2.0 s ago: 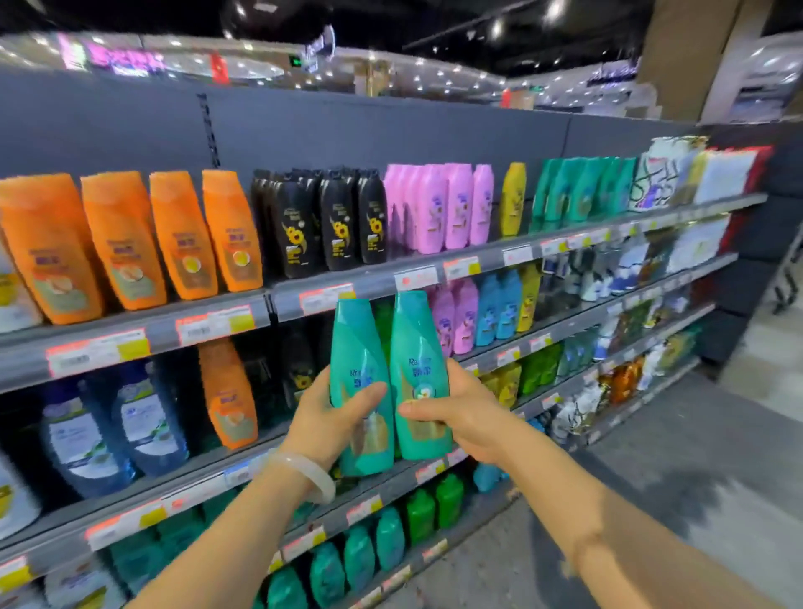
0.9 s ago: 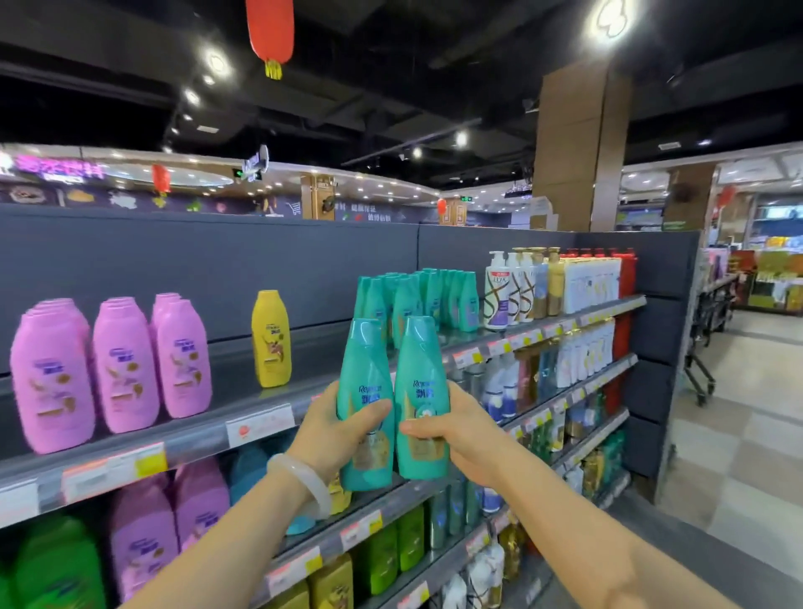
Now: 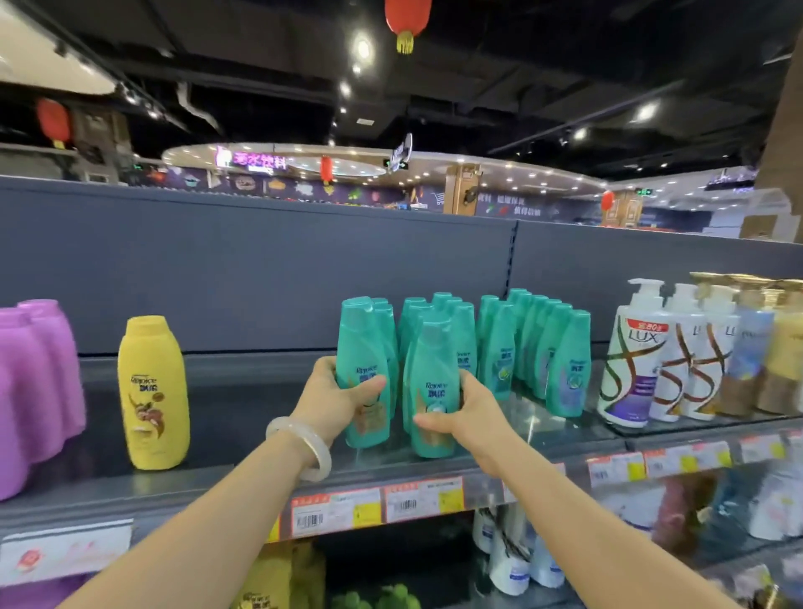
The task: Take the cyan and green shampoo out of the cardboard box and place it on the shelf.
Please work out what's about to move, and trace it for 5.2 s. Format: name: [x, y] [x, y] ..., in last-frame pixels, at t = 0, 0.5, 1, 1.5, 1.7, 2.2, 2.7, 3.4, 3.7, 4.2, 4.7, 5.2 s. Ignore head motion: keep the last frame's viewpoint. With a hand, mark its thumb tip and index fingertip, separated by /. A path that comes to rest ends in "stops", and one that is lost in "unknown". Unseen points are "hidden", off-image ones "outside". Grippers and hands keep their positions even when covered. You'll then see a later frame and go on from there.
teal shampoo bottle with gold label: [363, 374] [384, 384] [387, 382] [386, 379] stops
left hand: [383, 379]/[360, 364] [400, 391]/[386, 372] [404, 393]/[394, 373] [402, 390]/[380, 375] [402, 392]/[374, 375] [394, 424]/[343, 380] outside/[100, 557] unknown
right hand: [413, 421]/[426, 383] [412, 428]/[436, 391] [416, 432]/[431, 393] [416, 431]/[431, 394] [415, 438]/[435, 395] [415, 448]/[460, 379] outside/[208, 488] unknown

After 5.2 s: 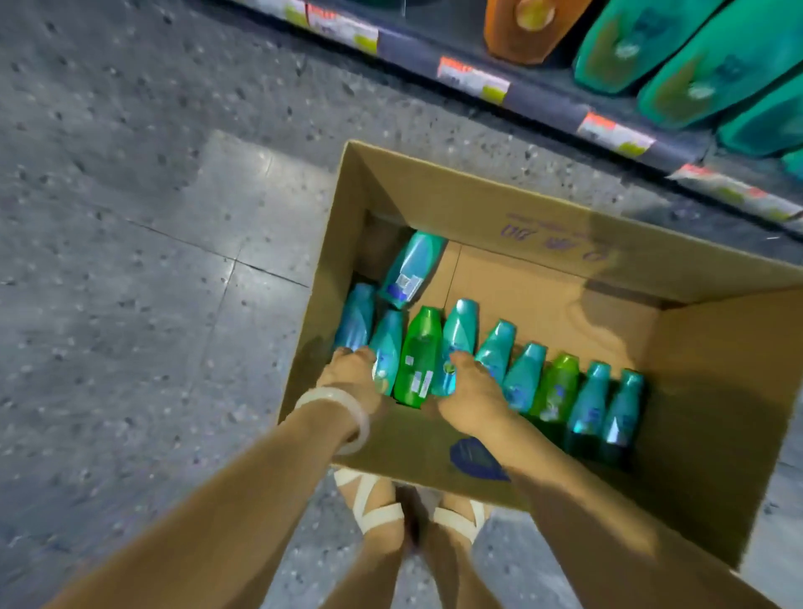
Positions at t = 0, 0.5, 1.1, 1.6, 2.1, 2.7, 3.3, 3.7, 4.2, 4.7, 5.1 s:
teal shampoo bottle with gold label: [386, 352] [389, 344] [389, 351] [475, 273] hidden hidden hidden hidden hidden hidden hidden
bright green shampoo bottle: [418, 357] [417, 355] [425, 351] [556, 308] hidden hidden hidden hidden hidden hidden hidden
left hand: [379, 396]/[371, 356] [398, 354]/[373, 334] [403, 364]/[387, 342] [516, 282]/[504, 245] unknown
right hand: [428, 401]/[449, 354] [407, 362]/[436, 349] [413, 353]/[427, 342] [512, 342]/[538, 282] unknown

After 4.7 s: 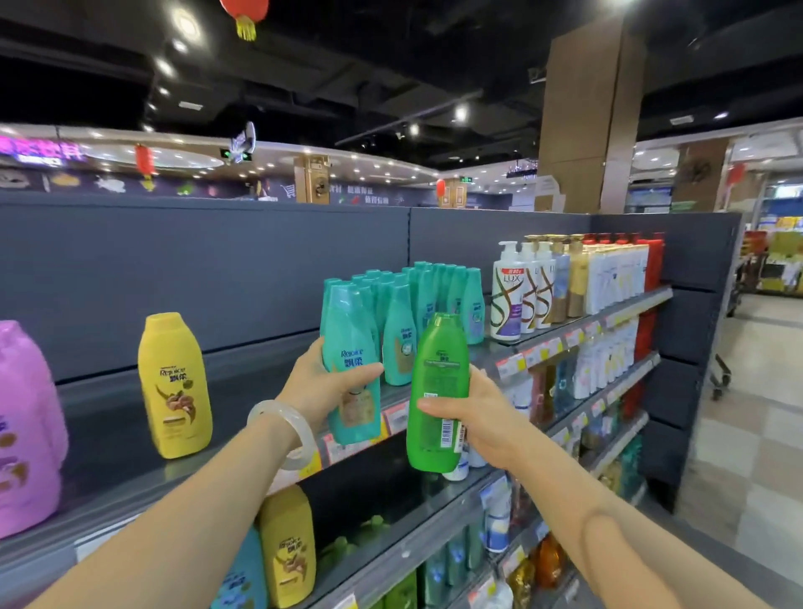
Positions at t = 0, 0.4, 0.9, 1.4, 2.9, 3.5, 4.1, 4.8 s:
teal shampoo bottle with gold label: [351, 364] [366, 342] [372, 343] stops
bright green shampoo bottle: [438, 393] [442, 345] [447, 333] [444, 326] [435, 320] [438, 322] [445, 319] [244, 362]
left hand: [382, 368]/[366, 343] [392, 342]/[362, 326] [392, 340]/[363, 329] [392, 348]/[359, 337] [448, 354]/[431, 337] [442, 357]/[429, 337] [456, 354]/[435, 323] [210, 401]/[109, 384]
right hand: [418, 407]/[420, 373] [430, 358]/[426, 334] [438, 346]/[431, 326] [435, 338]/[427, 319] [450, 352]/[439, 321] [442, 355]/[442, 337] [455, 358]/[452, 322] [248, 402]/[251, 366]

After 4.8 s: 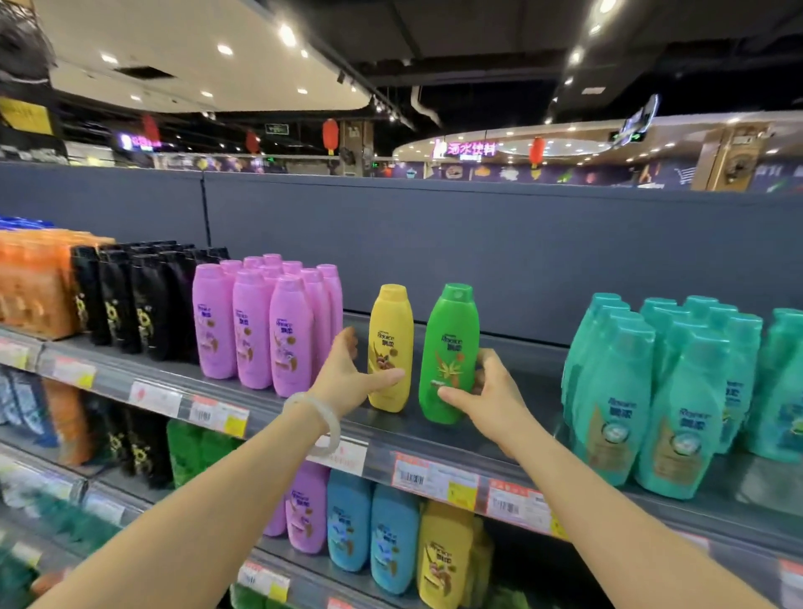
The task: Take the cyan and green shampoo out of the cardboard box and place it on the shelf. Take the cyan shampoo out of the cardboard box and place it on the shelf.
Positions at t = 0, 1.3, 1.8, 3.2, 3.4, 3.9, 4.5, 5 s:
yellow shampoo bottle: [390, 348] [368, 345] [369, 345] hidden hidden hidden hidden hidden
left hand: [403, 375]/[357, 329] [381, 379]/[371, 353] [382, 381]/[364, 350] outside outside outside outside outside
right hand: [434, 394]/[455, 361] [420, 393]/[436, 362] [420, 395]/[436, 364] outside outside outside outside outside

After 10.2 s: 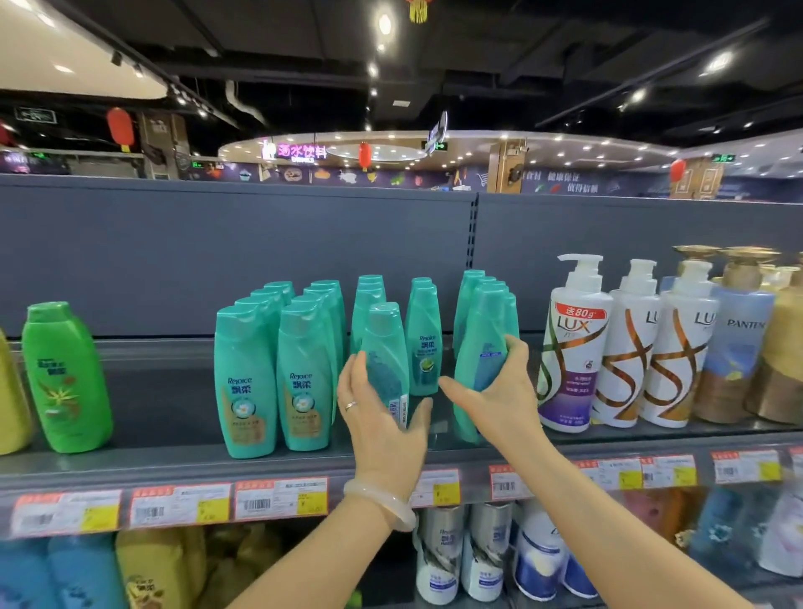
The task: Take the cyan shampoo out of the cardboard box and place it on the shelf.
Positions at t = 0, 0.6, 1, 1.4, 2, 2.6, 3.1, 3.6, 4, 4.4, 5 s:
teal shampoo bottle with purple label: [384, 369] [383, 372] [383, 372] [383, 373] [381, 369] [400, 374] [397, 375] [396, 375] [386, 377] [406, 375] [501, 368]
teal shampoo bottle with lime label: [482, 365] [449, 371] [452, 372] [454, 375] [453, 371] [459, 369] [459, 369] [452, 368] [428, 350] [435, 352] [435, 352]
left hand: [428, 400]/[365, 350] [404, 415]/[367, 359] [407, 414]/[366, 360] [406, 418]/[360, 367] [413, 400]/[349, 362] [439, 406]/[392, 365] [400, 418]/[391, 373] [419, 408]/[398, 382] [410, 411]/[377, 381] [428, 424]/[406, 388] [519, 414]/[486, 390]
right hand: [440, 380]/[488, 339] [411, 393]/[465, 345] [421, 409]/[474, 370] [430, 415]/[457, 379] [428, 423]/[461, 387] [436, 423]/[470, 382] [437, 424]/[470, 381] [430, 421]/[462, 388] [412, 404]/[441, 377] [441, 417]/[439, 388] [530, 417]/[511, 387]

